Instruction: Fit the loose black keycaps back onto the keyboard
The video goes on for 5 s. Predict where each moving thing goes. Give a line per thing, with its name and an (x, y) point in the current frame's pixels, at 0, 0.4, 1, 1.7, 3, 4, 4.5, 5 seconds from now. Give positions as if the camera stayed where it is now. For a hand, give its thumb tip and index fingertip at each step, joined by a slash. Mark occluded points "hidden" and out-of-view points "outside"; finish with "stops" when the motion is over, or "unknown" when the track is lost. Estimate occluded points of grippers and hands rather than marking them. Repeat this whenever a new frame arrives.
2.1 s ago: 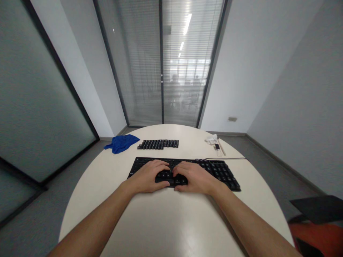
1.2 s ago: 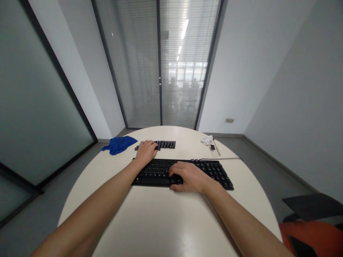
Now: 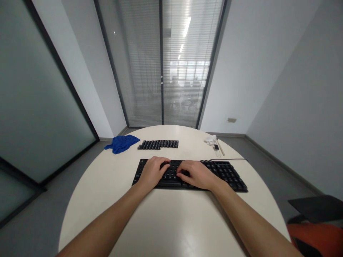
black keycap: (169, 163) (173, 169) (171, 169) (171, 173) (171, 173) (171, 173) (171, 173) hidden
left hand: (168, 164)/(170, 162) (172, 172)/(172, 169) (171, 170)/(171, 167) (168, 180)/(173, 177) (167, 181)/(170, 177) (166, 182)/(170, 174) (167, 188)/(174, 173) (167, 188)/(172, 168)
right hand: (179, 174)/(178, 175) (178, 172)/(177, 170) (175, 173)/(173, 170) (176, 174)/(174, 172) (177, 174)/(173, 174) (177, 173)/(172, 172) (176, 176)/(171, 177) (176, 190)/(170, 176)

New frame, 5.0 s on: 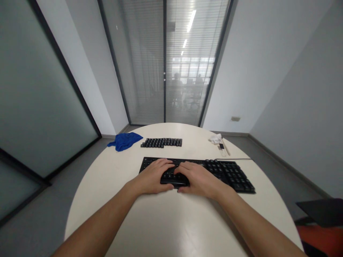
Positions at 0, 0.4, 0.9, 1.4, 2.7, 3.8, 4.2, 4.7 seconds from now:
black keycap: (162, 146) (162, 146) (162, 146) (163, 147) (171, 164) (177, 169) stops
left hand: (172, 188)/(177, 167) (172, 187)/(176, 168) (173, 180)/(175, 166) (161, 151)/(165, 147) (168, 168)/(173, 162) (174, 172)/(177, 167) (173, 172)/(177, 163) (173, 172)/(175, 170)
right hand: (181, 190)/(175, 176) (181, 189)/(175, 175) (181, 190)/(173, 174) (182, 190)/(174, 175) (182, 178)/(176, 170) (183, 174)/(177, 170) stops

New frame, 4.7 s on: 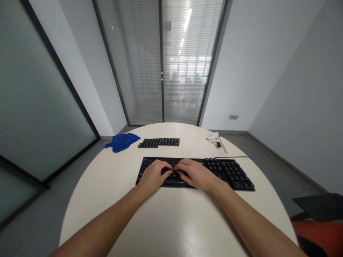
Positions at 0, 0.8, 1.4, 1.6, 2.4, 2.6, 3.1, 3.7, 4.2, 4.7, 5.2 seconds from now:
black keycap: (156, 146) (156, 146) (156, 146) (156, 146) (156, 146) (156, 146) (156, 148) (156, 150) (161, 163) (168, 169) (168, 169)
left hand: (170, 172)/(172, 170) (159, 163)/(160, 160) (160, 164)/(161, 162) (160, 163)/(161, 162) (155, 150)/(157, 147) (155, 149)/(157, 146) (158, 148)/(159, 151) (155, 153)/(161, 149) (161, 166)/(163, 158) (167, 171)/(169, 169) (166, 171)/(169, 170)
right hand: (180, 173)/(174, 172) (176, 188)/(171, 176) (176, 189)/(167, 172) (175, 188)/(166, 168) (176, 188)/(167, 171) (175, 187)/(167, 171) (175, 184)/(169, 174) (176, 184)/(169, 173) (175, 180)/(171, 172) stops

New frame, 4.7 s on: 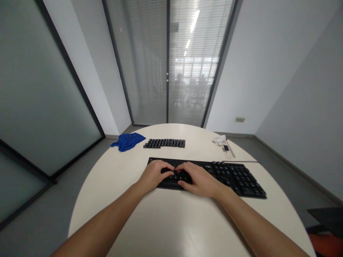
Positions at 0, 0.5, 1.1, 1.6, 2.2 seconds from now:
left hand: (173, 173)/(175, 171) (171, 173)/(175, 172) (173, 172)/(175, 174) (170, 174)/(173, 172) (171, 182)/(175, 172)

